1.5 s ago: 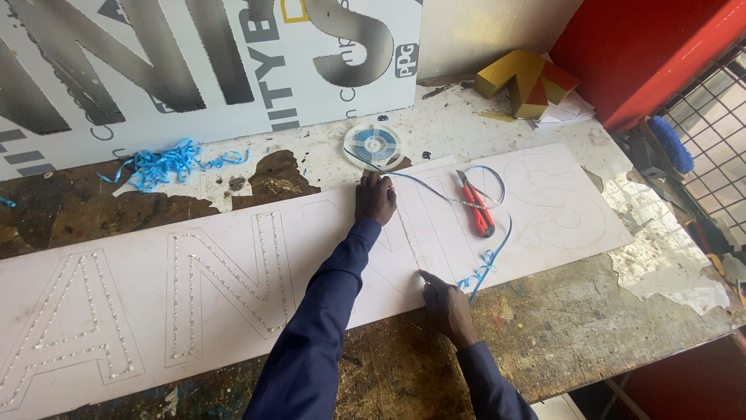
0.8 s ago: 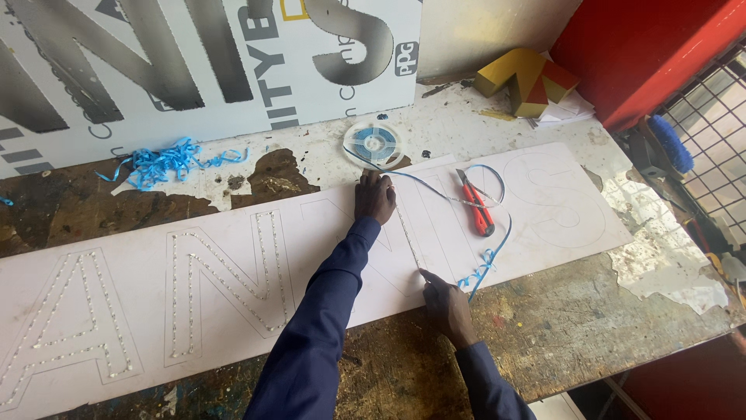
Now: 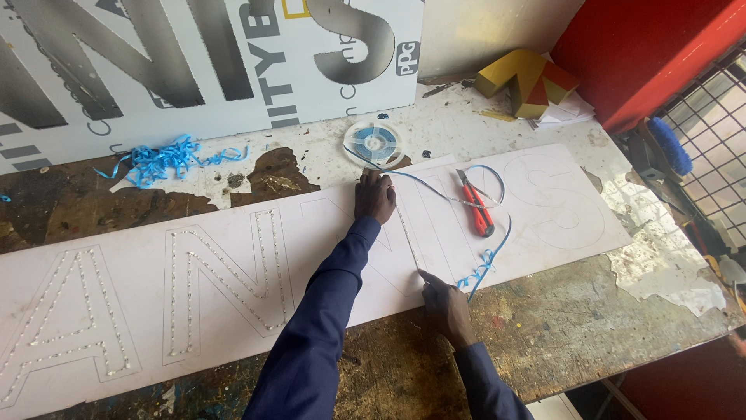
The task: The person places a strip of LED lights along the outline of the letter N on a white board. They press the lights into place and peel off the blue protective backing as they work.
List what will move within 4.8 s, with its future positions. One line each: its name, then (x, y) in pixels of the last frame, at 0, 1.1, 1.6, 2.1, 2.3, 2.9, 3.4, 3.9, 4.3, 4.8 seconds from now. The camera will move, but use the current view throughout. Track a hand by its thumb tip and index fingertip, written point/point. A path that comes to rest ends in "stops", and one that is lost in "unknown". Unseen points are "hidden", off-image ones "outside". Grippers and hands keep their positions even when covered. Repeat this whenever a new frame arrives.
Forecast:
white LED strip: (409, 240) (409, 241) (409, 240) (409, 241) (410, 242) (410, 243) (411, 243) (412, 248) (413, 255) (414, 257)
left hand: (392, 187)/(390, 186) (391, 187)/(390, 186) (392, 187)/(390, 186) (394, 187)/(390, 186) (395, 189)/(390, 185) (402, 201)/(391, 187) (406, 211)/(394, 191) (410, 224)/(396, 200) (414, 236)/(400, 210) (413, 242)/(399, 209)

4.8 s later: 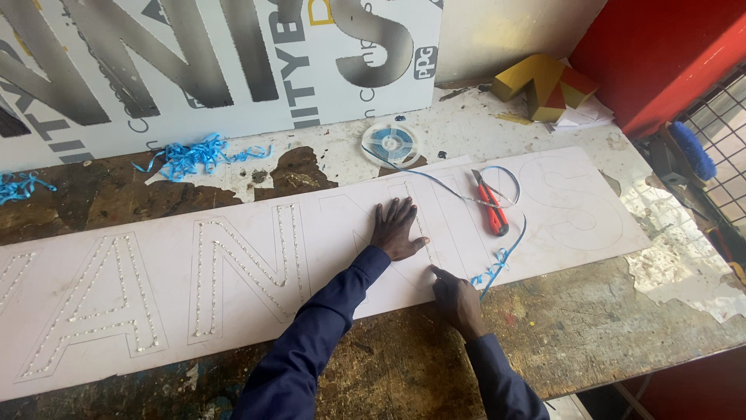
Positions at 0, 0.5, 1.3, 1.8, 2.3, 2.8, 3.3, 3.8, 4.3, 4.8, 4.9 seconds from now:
white LED strip: (429, 253) (429, 254) (428, 247) (425, 242) (430, 245) (427, 249) (429, 253) (435, 263) (436, 273) stops
curly blue backing tape: (493, 268) (493, 268) (493, 268) (493, 268) (493, 268) (493, 268) (493, 268) (493, 268) (492, 274) (460, 310) (458, 302)
left hand: (428, 239)/(415, 207) (429, 242)/(414, 208) (433, 227)/(412, 187) (432, 251)/(421, 212) (437, 262)/(427, 221) (435, 262)/(427, 224) (437, 266)/(427, 226) (435, 268)/(425, 239) (442, 281)/(438, 304) (442, 291)/(439, 297) (438, 295)/(436, 299)
right hand: (441, 284)/(432, 265) (440, 283)/(431, 264) (441, 284)/(433, 264) (440, 283)/(432, 265) (445, 285)/(439, 266) (441, 287)/(431, 272) (442, 291)/(435, 283) (452, 300)/(443, 282) (446, 297)/(439, 295) (466, 300)/(461, 293) (466, 297)/(462, 291)

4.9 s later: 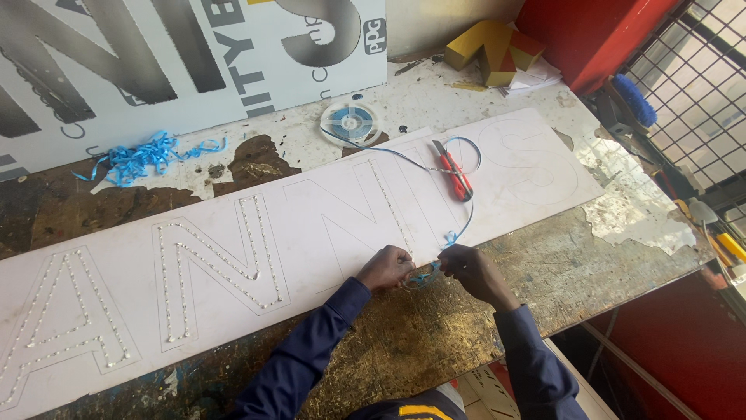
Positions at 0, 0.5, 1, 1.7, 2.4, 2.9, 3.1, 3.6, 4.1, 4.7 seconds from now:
curly blue backing tape: (432, 270) (406, 274) stops
left hand: (413, 266)/(412, 271) (408, 269)/(413, 268) (403, 262)/(407, 260) (396, 252)/(395, 252) stops
right hand: (440, 264)/(435, 259) (411, 247)/(399, 254) (417, 247)/(408, 251) (411, 251)/(409, 245) (411, 252)/(411, 248) (412, 253)/(411, 249) (413, 252)/(412, 249) (413, 250)/(414, 256) (413, 248)/(413, 254) (419, 257)/(413, 259)

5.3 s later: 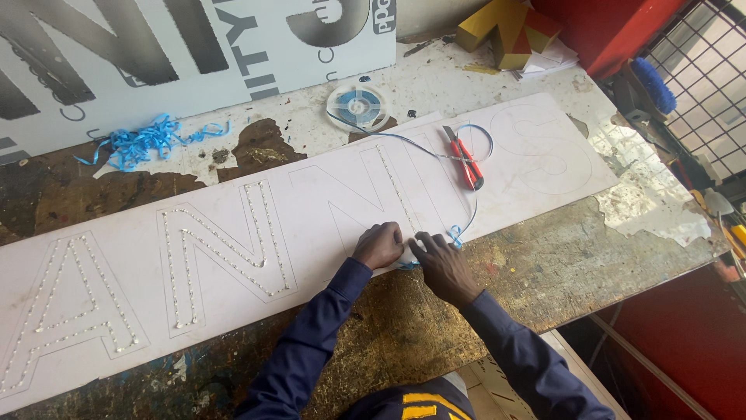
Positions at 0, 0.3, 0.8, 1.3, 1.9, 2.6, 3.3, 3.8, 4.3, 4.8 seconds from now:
white LED strip: (413, 231) (412, 230) (412, 232) (412, 244) (399, 246) (397, 242) (395, 238) (395, 237) (390, 234) (383, 232)
curly blue backing tape: (410, 265) (410, 265) (410, 265) (410, 266) (406, 267) (404, 260) (397, 256) (397, 255) (393, 248) (402, 243)
left hand: (403, 245)/(399, 243) (403, 245)/(399, 245) (402, 246)/(399, 244) (395, 254)/(390, 250) (398, 249)/(393, 239) (396, 241)/(397, 241) (397, 237)/(396, 237) (396, 236)/(396, 236) (383, 233)/(385, 229) (382, 224)/(383, 222)
right hand: (430, 258)/(411, 251) (429, 248)/(418, 249) (441, 254)/(414, 244) (427, 261)/(416, 257) (408, 242)/(404, 243) (408, 243)/(405, 245) (403, 245)/(405, 245) (404, 241)/(407, 239) (405, 245)/(408, 244) (431, 245)/(428, 241)

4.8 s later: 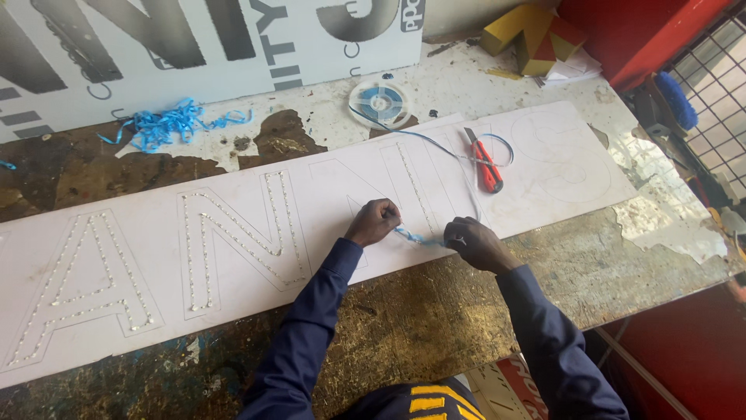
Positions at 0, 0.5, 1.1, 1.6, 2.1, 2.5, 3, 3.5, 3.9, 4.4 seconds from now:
white LED strip: (399, 229) (413, 220) (374, 188) (356, 154) (343, 168) (386, 211) (371, 201) (364, 195) (352, 192) (349, 188)
curly blue backing tape: (420, 239) (409, 233) (382, 225) (378, 219) (356, 208) (344, 201) (358, 190) (357, 187) (337, 175) (303, 156)
left hand: (399, 221)/(399, 218) (417, 218)/(424, 210) (377, 180)/(369, 169) (363, 189)/(368, 167) (408, 236)/(403, 221) (392, 213)/(387, 199) (369, 194)/(363, 183) (353, 179)/(347, 170) (329, 164)/(324, 155) (325, 165)/(328, 158)
right hand: (447, 244)/(444, 240) (425, 219)/(413, 214) (412, 236)/(408, 223) (406, 234)/(404, 228) (420, 234)/(416, 226) (415, 240)/(409, 238) (417, 242)/(412, 242) (417, 242)/(414, 244) (419, 242)/(414, 241) (409, 250)/(405, 233)

